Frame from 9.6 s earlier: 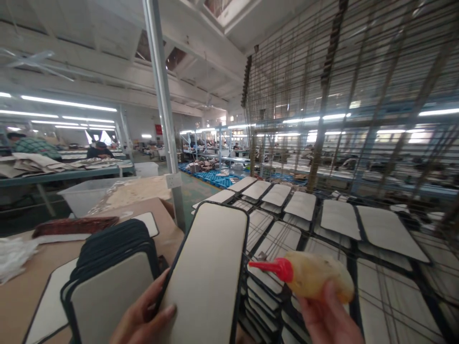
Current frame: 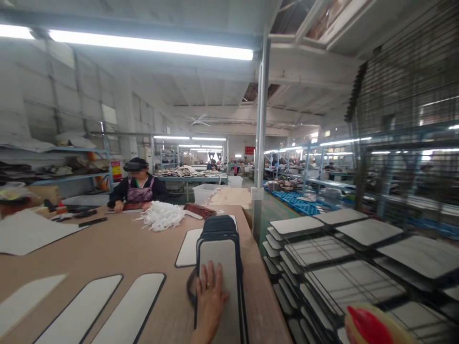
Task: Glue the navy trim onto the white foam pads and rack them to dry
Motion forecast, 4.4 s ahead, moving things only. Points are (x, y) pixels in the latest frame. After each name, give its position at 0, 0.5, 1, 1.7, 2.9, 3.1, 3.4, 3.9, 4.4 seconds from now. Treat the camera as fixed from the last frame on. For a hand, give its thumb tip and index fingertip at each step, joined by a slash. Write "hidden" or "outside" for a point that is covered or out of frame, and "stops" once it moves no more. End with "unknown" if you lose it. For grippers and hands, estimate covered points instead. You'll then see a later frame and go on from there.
yellow glue bottle with red nozzle: hidden hidden (277, 233) (269, 239) (292, 256) (289, 248) (281, 258) (280, 267) (282, 266)
white foam pad with navy trim: (218, 290) (221, 281) (225, 277) (180, 274) (173, 273) (171, 276) (168, 284) (166, 288) (175, 285)
left hand: (213, 293)/(220, 268) (209, 276)/(197, 271) (206, 263)/(215, 260) (211, 265)/(217, 277) (205, 252)/(207, 264) (204, 250)/(204, 264) (200, 252)/(201, 263) (197, 248)/(197, 257) (195, 243)/(199, 248)

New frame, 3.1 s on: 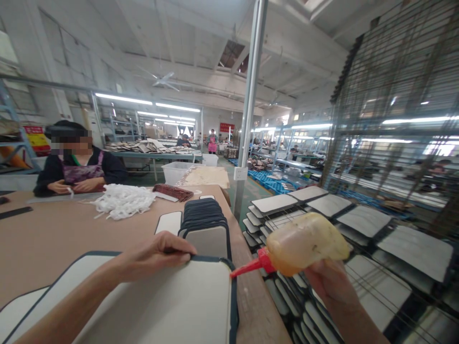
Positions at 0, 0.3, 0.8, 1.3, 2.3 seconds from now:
yellow glue bottle with red nozzle: (303, 245) (295, 256) (293, 266) (294, 265) (296, 248)
white foam pad with navy trim: (147, 308) (144, 316) (140, 322) (154, 310) (183, 276)
left hand: (195, 258)/(195, 272) (188, 258)/(189, 270) (183, 253)/(183, 261) (179, 244)/(183, 248) (186, 234)/(185, 232)
right hand: (310, 258)/(307, 233) (299, 265)/(295, 236) (295, 275)/(290, 253) (300, 270)/(293, 249) (298, 257)/(308, 234)

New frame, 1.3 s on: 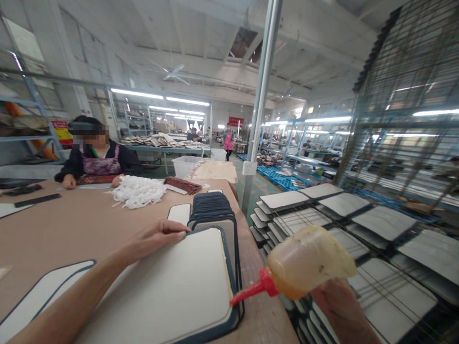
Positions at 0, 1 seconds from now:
yellow glue bottle with red nozzle: (306, 263) (308, 246)
white foam pad with navy trim: (165, 294) (191, 265)
left hand: (188, 235)/(192, 238) (194, 225)/(194, 223)
right hand: (312, 269)/(304, 247) (310, 255)/(322, 233)

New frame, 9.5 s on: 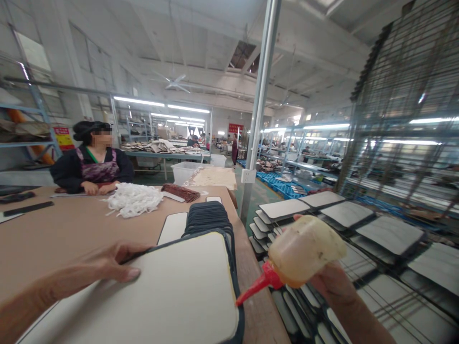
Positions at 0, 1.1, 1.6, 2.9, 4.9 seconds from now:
yellow glue bottle with red nozzle: (301, 251) (306, 259) (301, 261) (291, 277) (270, 270)
white foam pad with navy trim: (147, 301) (169, 286) (180, 277) (181, 287) (178, 272)
left hand: (145, 267)/(167, 249) (146, 270)/(164, 253) (159, 269)/(172, 257) (177, 259)/(185, 256) (179, 237)/(179, 240)
right hand: (310, 258)/(295, 218) (308, 268)/(315, 236) (305, 267)/(317, 239) (295, 287)/(302, 246) (271, 281)/(267, 254)

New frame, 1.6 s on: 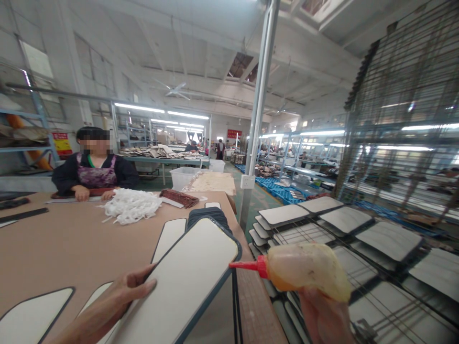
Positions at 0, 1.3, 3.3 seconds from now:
yellow glue bottle with red nozzle: (303, 269) (293, 285) (272, 279)
white foam pad with navy trim: (179, 287) (181, 297) (178, 281)
left hand: (158, 278)/(172, 265) (178, 268)/(185, 264) (179, 245)/(179, 248)
right hand: (307, 275)/(318, 246) (298, 296)/(303, 253) (273, 289)/(269, 262)

